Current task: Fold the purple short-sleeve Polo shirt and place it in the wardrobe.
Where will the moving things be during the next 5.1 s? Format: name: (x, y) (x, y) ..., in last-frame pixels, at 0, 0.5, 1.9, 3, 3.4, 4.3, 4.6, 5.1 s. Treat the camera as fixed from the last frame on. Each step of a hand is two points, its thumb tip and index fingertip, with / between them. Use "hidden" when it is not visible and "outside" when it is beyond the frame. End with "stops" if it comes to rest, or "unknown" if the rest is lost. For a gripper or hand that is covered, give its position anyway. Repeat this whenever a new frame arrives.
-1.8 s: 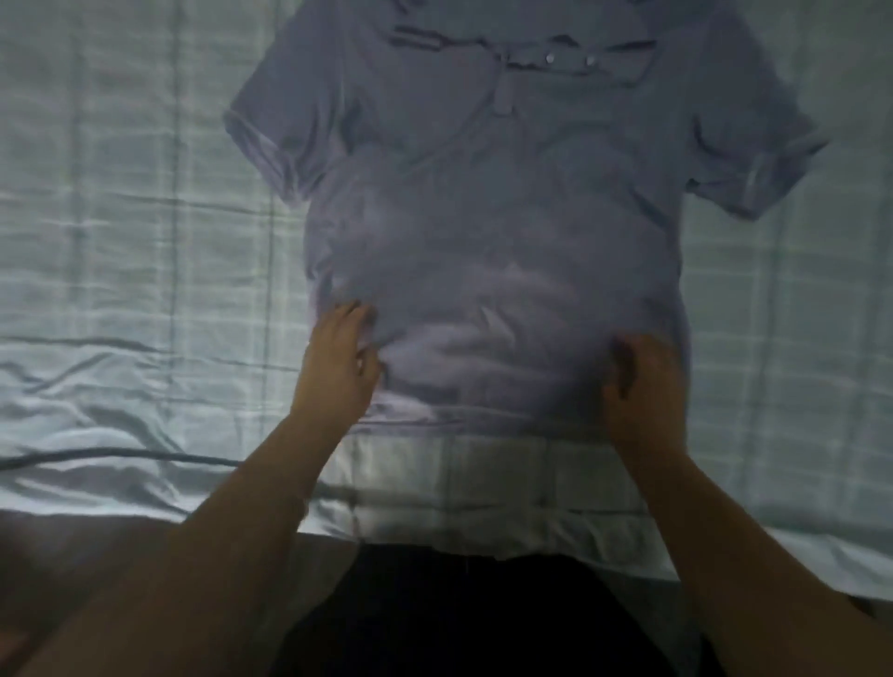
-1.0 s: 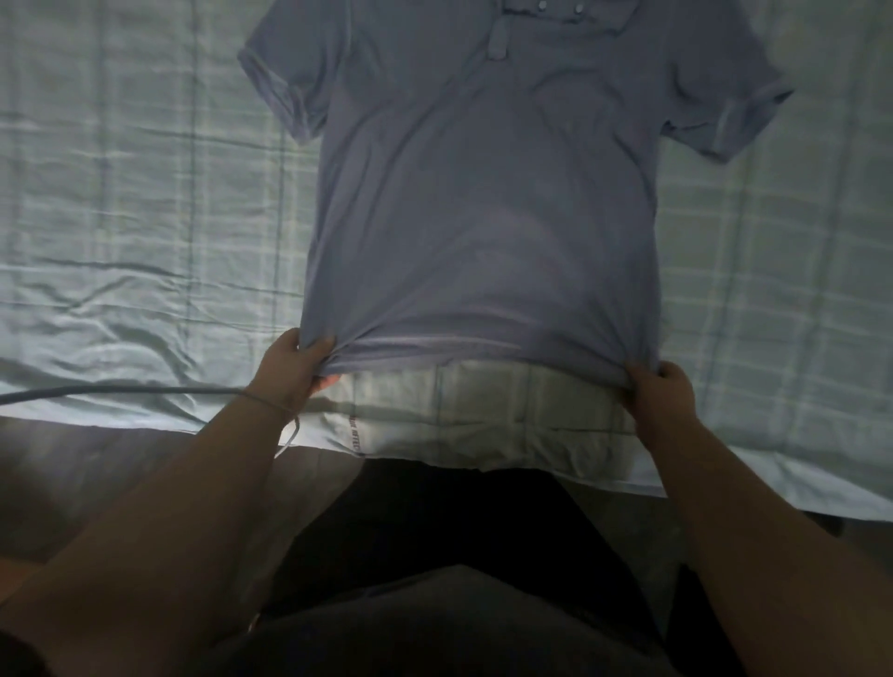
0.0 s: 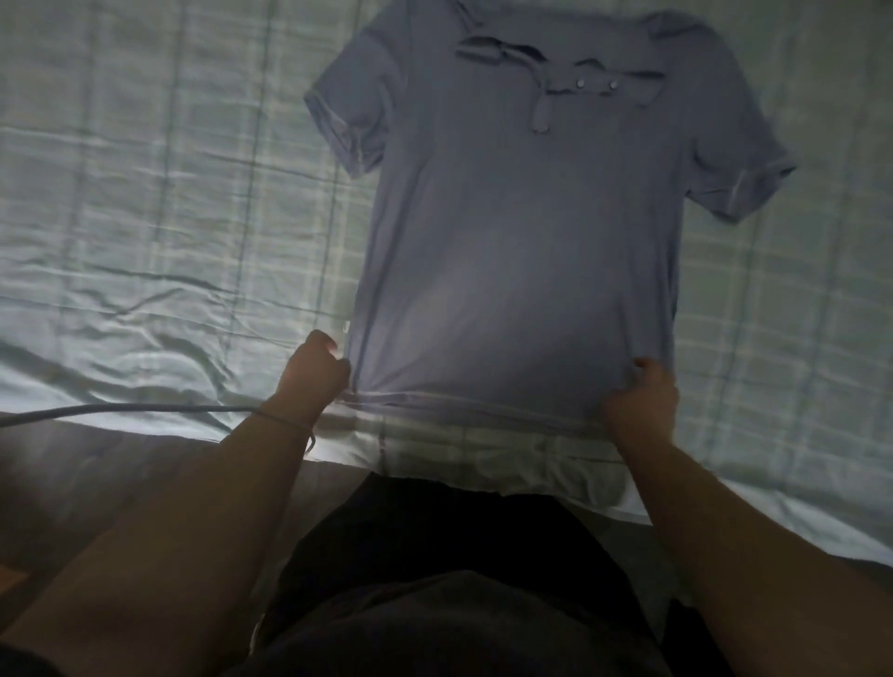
purple polo shirt: (530, 223) (530, 223) (512, 172) (534, 208) (535, 203) (572, 210) (576, 211) (577, 206)
left hand: (341, 364)/(332, 351) (314, 174)/(317, 165) (327, 64)/(320, 62) (453, 212)/(442, 173) (481, 188)/(474, 150) (717, 226)/(724, 213) (724, 216)/(740, 201) (732, 190)/(741, 183)
right hand: (615, 399)/(638, 365) (430, 212)/(437, 174) (370, 93)/(379, 54) (482, 133)/(490, 102) (526, 142)/(532, 110) (815, 140)/(816, 141) (827, 124)/(825, 119) (816, 90)/(808, 98)

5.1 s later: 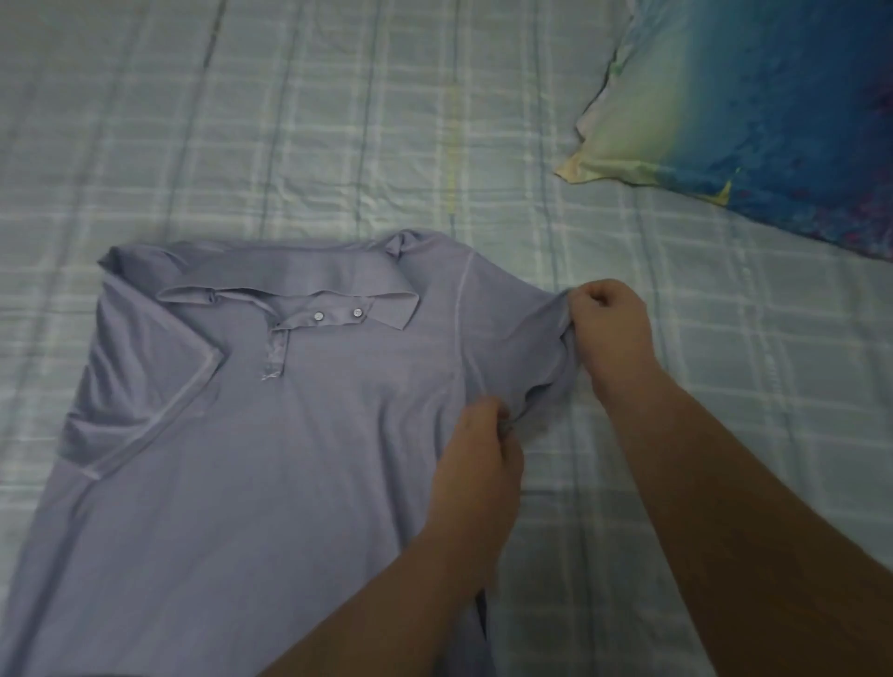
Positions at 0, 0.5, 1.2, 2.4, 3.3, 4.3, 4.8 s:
purple polo shirt: (272, 503) (263, 494) (252, 538) outside outside (262, 446) (273, 442)
left hand: (507, 429)/(513, 422) (380, 447)/(372, 453) (225, 668)/(236, 656) outside outside (74, 322)/(77, 323) (139, 339)/(143, 314)
right hand: (576, 295)/(572, 303) (374, 308)/(372, 307) outside/(402, 634) outside outside (475, 313)/(482, 305) (419, 335)/(440, 311)

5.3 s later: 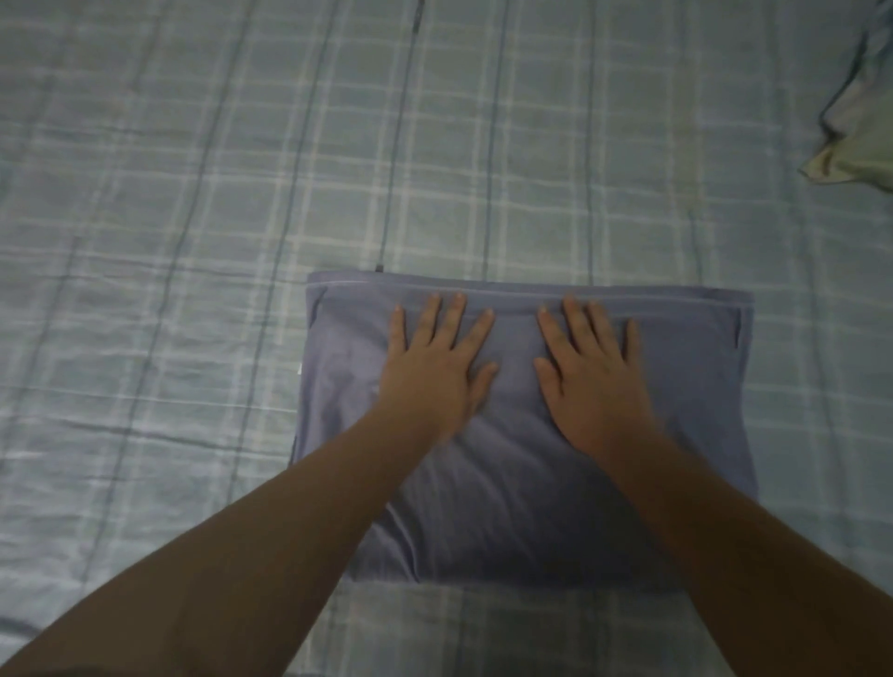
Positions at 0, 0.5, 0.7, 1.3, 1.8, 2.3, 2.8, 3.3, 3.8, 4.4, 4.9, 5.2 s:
purple polo shirt: (523, 433) (523, 433) (523, 433) (523, 433) (523, 433) (516, 421) (494, 437) (403, 422) (374, 423) (387, 427) (393, 480) (421, 650)
left hand: (491, 361)/(484, 310) (452, 416)/(451, 363) (401, 499)/(397, 443) (452, 491)/(442, 446) (744, 354)/(704, 341) (712, 345)/(694, 339) (570, 288)/(567, 288) (327, 304)/(320, 301) (291, 318)/(274, 287) (349, 591)/(358, 487) (316, 609)/(369, 550) outside
right hand: (544, 360)/(550, 314) (572, 415)/(577, 364) (632, 502)/(644, 447) (715, 545)/(712, 500) (724, 538)/(748, 541) (709, 535)/(744, 552) (535, 542)/(560, 501) (284, 555)/(300, 496) (235, 548)/(255, 508) (436, 592)/(433, 502) (489, 631)/(449, 552) outside

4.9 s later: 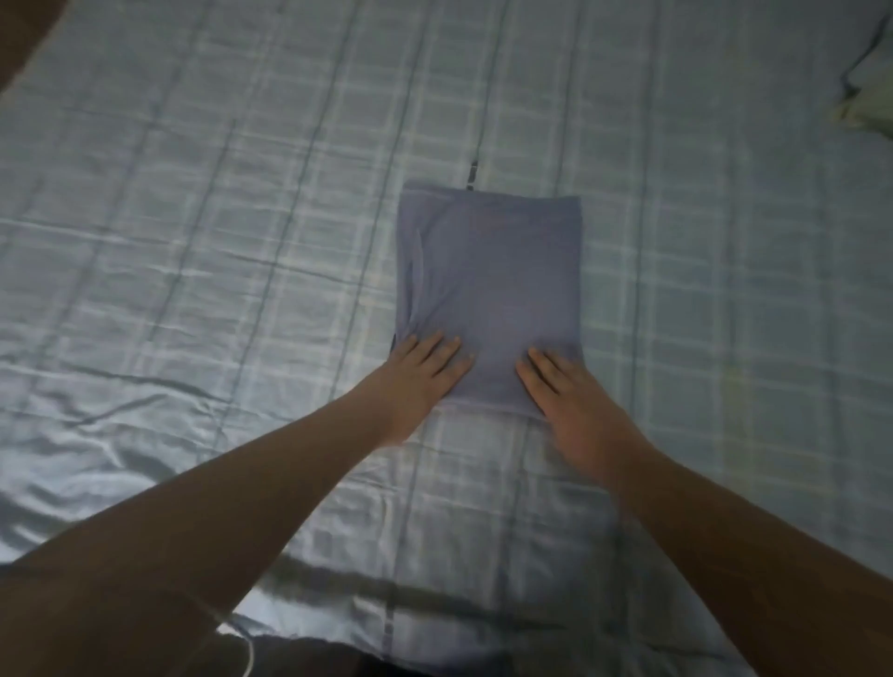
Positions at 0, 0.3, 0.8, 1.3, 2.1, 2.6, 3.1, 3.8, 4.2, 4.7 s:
purple polo shirt: (488, 300) (501, 422) (512, 436) (514, 386) (505, 389) (511, 390) (521, 392) hidden hidden hidden
left hand: (421, 392)/(467, 349) (423, 555)/(473, 502) (430, 540)/(459, 518) (444, 332)/(449, 316) (462, 377)/(459, 336) (450, 352)/(402, 354) (450, 345)/(426, 372) unknown
right hand: (552, 417)/(524, 361) (577, 570)/(546, 521) (605, 566)/(573, 529) (617, 349)/(604, 348) (546, 396)/(575, 358) (604, 381)/(626, 379) (600, 366)/(604, 391) unknown

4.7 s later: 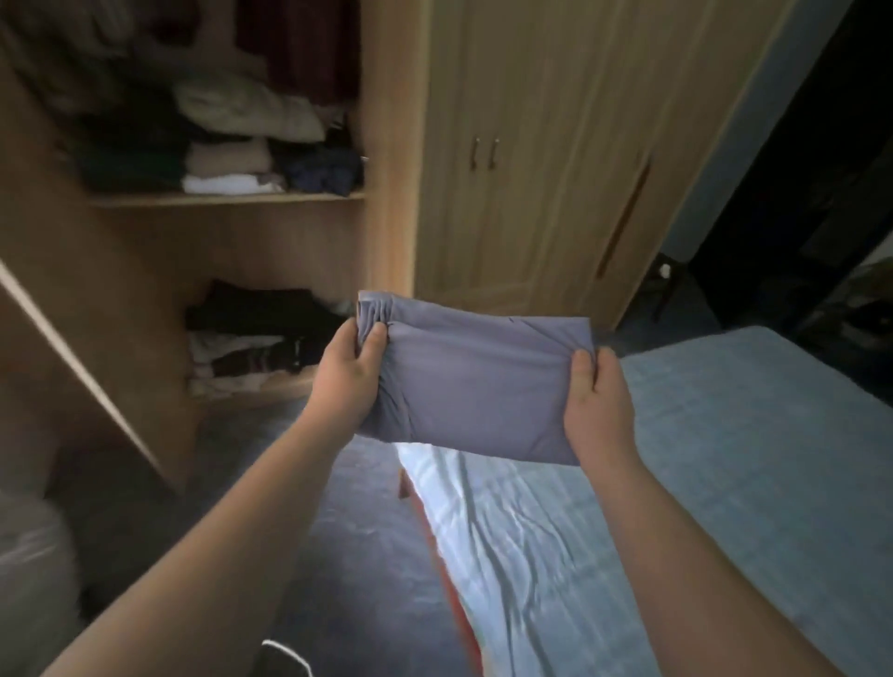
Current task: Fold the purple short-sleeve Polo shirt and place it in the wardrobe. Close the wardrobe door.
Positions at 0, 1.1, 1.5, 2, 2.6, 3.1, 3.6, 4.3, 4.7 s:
purple polo shirt: (472, 380) (250, 172) (234, 144) (237, 154) (240, 155) (246, 161) (227, 159) stops
wooden wardrobe door with brass handle: (395, 154) (395, 154) (395, 154) (395, 154) (395, 154) (395, 154) (395, 154) (418, 116) (391, 110)
left hand: (380, 325)/(389, 335) (172, 139)/(177, 155) (168, 114)/(173, 131) (183, 124)/(184, 135) (226, 132)/(222, 126) (230, 144)/(226, 142) (287, 163)/(285, 153) (363, 183)/(363, 176) (322, 181)/(319, 175)
right hand: (583, 351)/(574, 367) (299, 135)/(300, 148) (275, 114)/(279, 130) (269, 127)/(275, 141) (239, 136)/(244, 129) (250, 140)/(255, 139) (318, 159)/(324, 149) (428, 176)/(432, 172) (384, 174)/(378, 186)

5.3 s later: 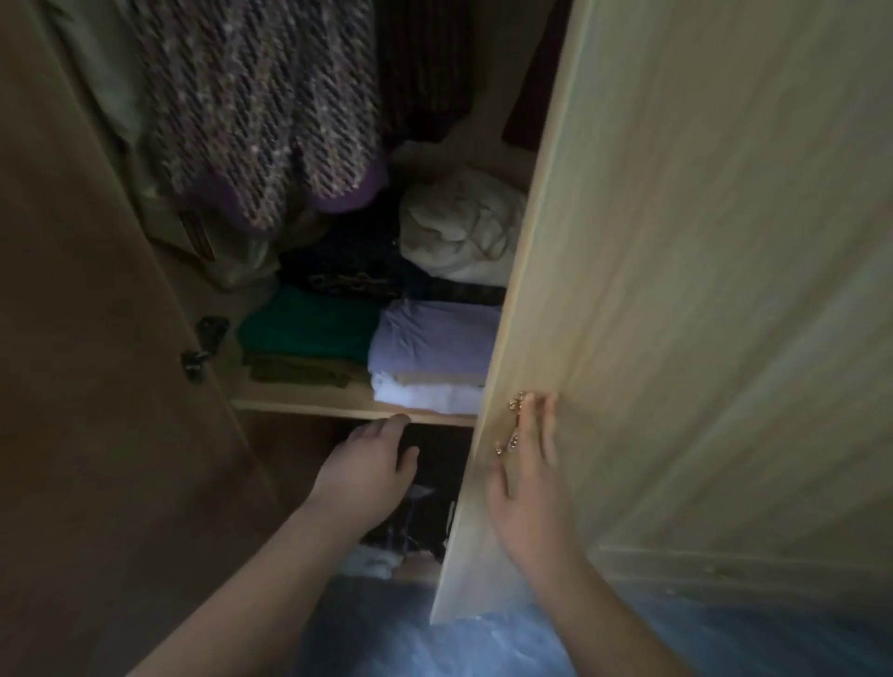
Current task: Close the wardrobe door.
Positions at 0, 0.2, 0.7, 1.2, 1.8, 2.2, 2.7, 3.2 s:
wooden wardrobe door with brass handle: (684, 279) (668, 255) (626, 294) (487, 569) (487, 569) (487, 569) (487, 569) (776, 157)
wooden wardrobe door with brass handle: (91, 377) (91, 377) (91, 377) (91, 377) outside (216, 243) (303, 174) (281, 154)
left hand: (413, 447)/(407, 416) (394, 405)/(394, 379) (343, 451)/(339, 413) outside outside outside/(84, 642) (421, 418)/(401, 413) (436, 356)/(433, 341)
right hand: (493, 456)/(530, 393) (481, 427)/(519, 361) (468, 463)/(479, 386) (215, 640)/(207, 577) (99, 662)/(80, 594) (278, 633)/(252, 552) (531, 429)/(506, 349) (509, 320)/(489, 257)

